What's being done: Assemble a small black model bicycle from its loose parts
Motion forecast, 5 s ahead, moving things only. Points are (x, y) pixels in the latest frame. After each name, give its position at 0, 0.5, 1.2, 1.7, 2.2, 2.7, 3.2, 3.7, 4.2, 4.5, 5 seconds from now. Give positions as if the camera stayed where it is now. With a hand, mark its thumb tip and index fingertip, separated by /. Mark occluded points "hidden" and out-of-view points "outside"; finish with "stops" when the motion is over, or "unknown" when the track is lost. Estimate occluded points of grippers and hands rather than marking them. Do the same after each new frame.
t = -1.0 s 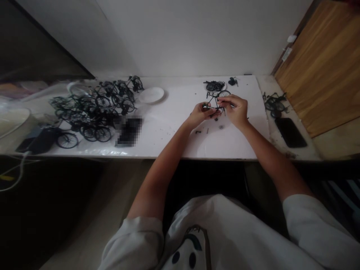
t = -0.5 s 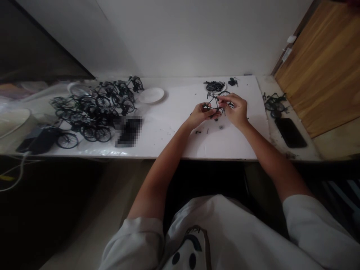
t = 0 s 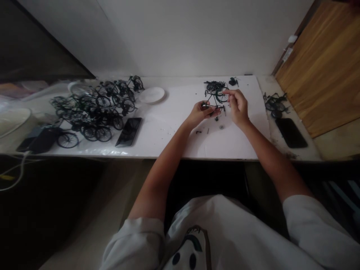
right hand: (231, 95)/(223, 95) (217, 103)/(223, 108) (221, 99)/(226, 106) (218, 101)/(224, 107) (218, 102)/(225, 109) (218, 105)/(222, 110) (217, 104)/(222, 109) (216, 103)/(222, 109) (222, 101)/(222, 108) (219, 104)/(221, 107) (221, 99)/(221, 105)

